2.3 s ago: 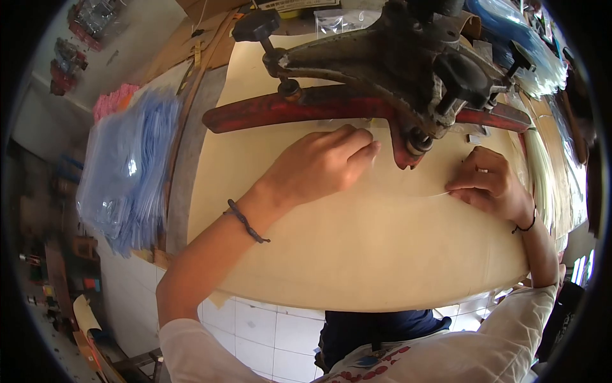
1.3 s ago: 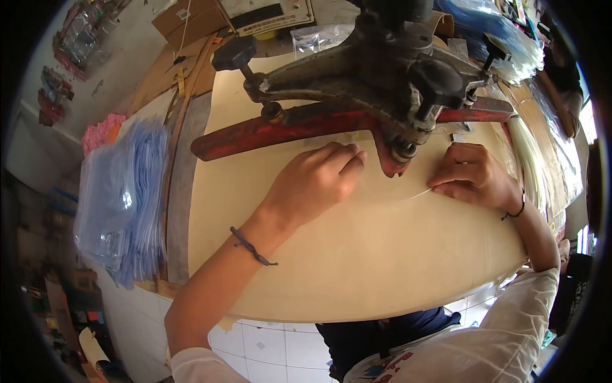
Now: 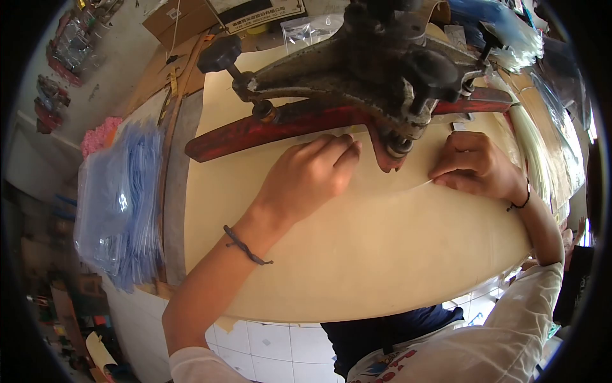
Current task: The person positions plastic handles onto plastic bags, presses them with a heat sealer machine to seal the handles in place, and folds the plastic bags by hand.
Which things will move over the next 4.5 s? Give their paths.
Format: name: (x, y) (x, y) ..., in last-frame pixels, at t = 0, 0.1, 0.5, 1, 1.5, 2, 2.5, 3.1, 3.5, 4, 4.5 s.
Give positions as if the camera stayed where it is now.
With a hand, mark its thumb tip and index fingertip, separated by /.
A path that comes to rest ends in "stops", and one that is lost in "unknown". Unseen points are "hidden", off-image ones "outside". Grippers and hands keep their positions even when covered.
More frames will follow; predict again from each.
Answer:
clear plastic handle strip: (390, 194) (391, 194) (389, 172) (397, 161) (403, 163) (404, 162) (406, 158) (405, 165) (415, 167) stops
left hand: (338, 161)/(352, 146) (338, 160)/(352, 146) (333, 163)/(346, 140) (331, 164)/(346, 139) (331, 165)/(346, 140) (330, 167)/(344, 138) (330, 167)/(343, 136) (321, 171)/(329, 154) (323, 210)/(326, 200) (322, 221)/(326, 210) (328, 189)/(326, 183)
right hand: (442, 185)/(437, 178) (442, 184)/(437, 177) (456, 155)/(451, 147) (450, 148)/(444, 136) (448, 150)/(445, 140) (448, 148)/(443, 138) (448, 145)/(445, 138) (458, 155)/(461, 150) (467, 176)/(469, 170) (467, 162)/(466, 120) (470, 163)/(471, 122)

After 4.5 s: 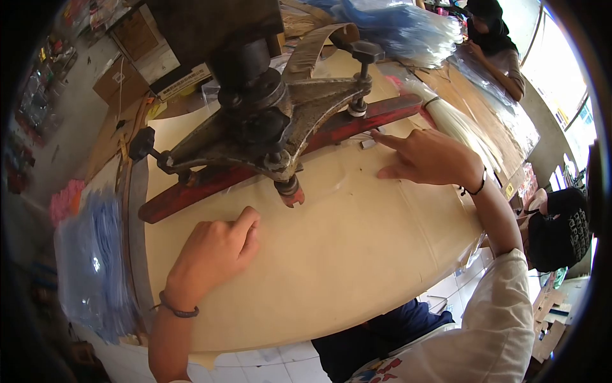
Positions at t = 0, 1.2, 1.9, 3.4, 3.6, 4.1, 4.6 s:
left hand: (252, 231)/(248, 226) (314, 307)/(298, 289) (307, 299)/(290, 293) (307, 292)/(286, 290) stops
right hand: (382, 175)/(381, 135) (328, 314)/(337, 302) stops

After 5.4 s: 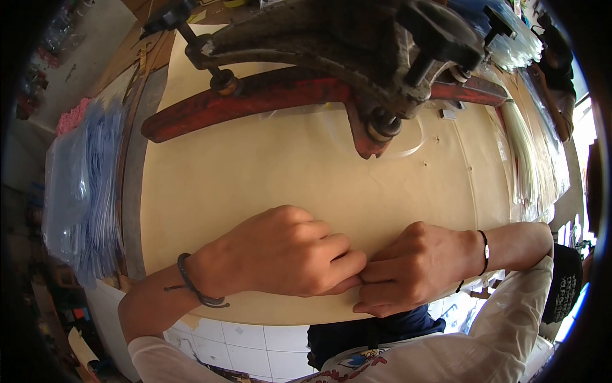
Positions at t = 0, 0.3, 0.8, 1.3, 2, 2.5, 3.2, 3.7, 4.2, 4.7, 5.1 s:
left hand: (345, 270)/(324, 262) (346, 269)/(323, 262) (345, 267)/(322, 260) (343, 259)/(315, 245) (345, 235)/(310, 223) (348, 231)/(306, 221) (308, 196)/(267, 192) (310, 205)/(271, 199) (313, 207)/(274, 202) stops
right hand: (366, 298)/(374, 290) (367, 300)/(376, 289) (365, 299)/(372, 291) (359, 308)/(384, 285) (365, 311)/(391, 287) (363, 310)/(393, 288) (379, 306)/(399, 284) stops

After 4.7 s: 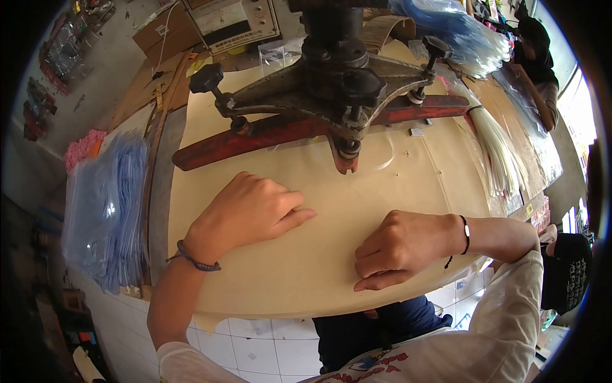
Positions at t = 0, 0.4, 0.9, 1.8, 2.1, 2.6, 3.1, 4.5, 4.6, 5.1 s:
left hand: (308, 215)/(283, 212) (307, 214)/(281, 212) (310, 213)/(283, 212) (310, 209)/(300, 188) (310, 198)/(304, 166) (309, 194)/(305, 154) (312, 183)/(305, 148) (307, 187)/(306, 153) stops

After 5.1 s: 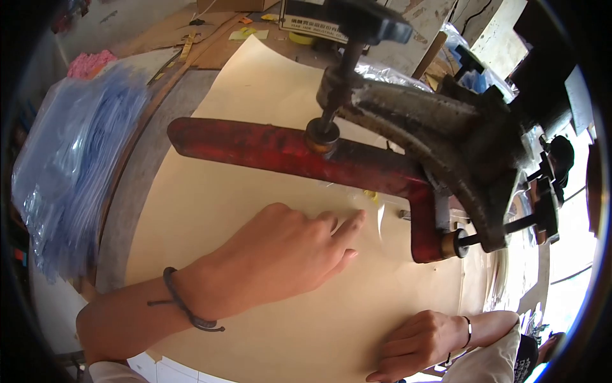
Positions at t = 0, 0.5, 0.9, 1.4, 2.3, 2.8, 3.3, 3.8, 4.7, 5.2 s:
left hand: (340, 256)/(355, 213) (340, 259)/(356, 216) (341, 258)/(357, 214) (340, 262)/(360, 226) (344, 266)/(367, 237) (346, 269)/(364, 241) (347, 267)/(365, 237) (369, 259)/(378, 247) (359, 238)/(375, 205) (354, 236)/(363, 200)
right hand: (369, 377)/(397, 364) (370, 378)/(395, 365) (371, 377)/(396, 365) (374, 378)/(399, 363) (382, 373)/(403, 360) (378, 373)/(408, 358) (386, 370)/(409, 355) (381, 372)/(399, 354) (419, 339)/(421, 318) (427, 307)/(427, 288)

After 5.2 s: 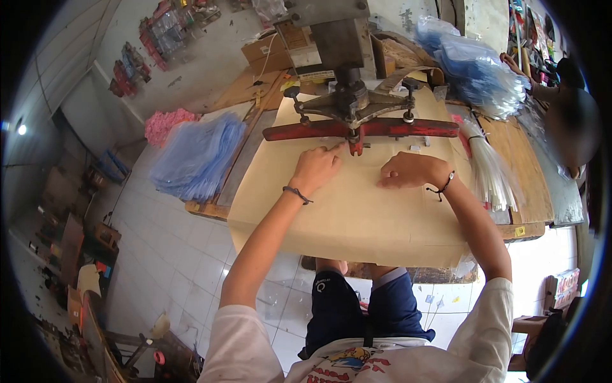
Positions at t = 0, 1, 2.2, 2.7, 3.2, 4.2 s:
right hand: (380, 186)/(391, 185) (374, 189)/(386, 187) (390, 180)/(396, 178) (398, 175)/(402, 155) (388, 173)/(399, 145) (381, 171)/(395, 145)

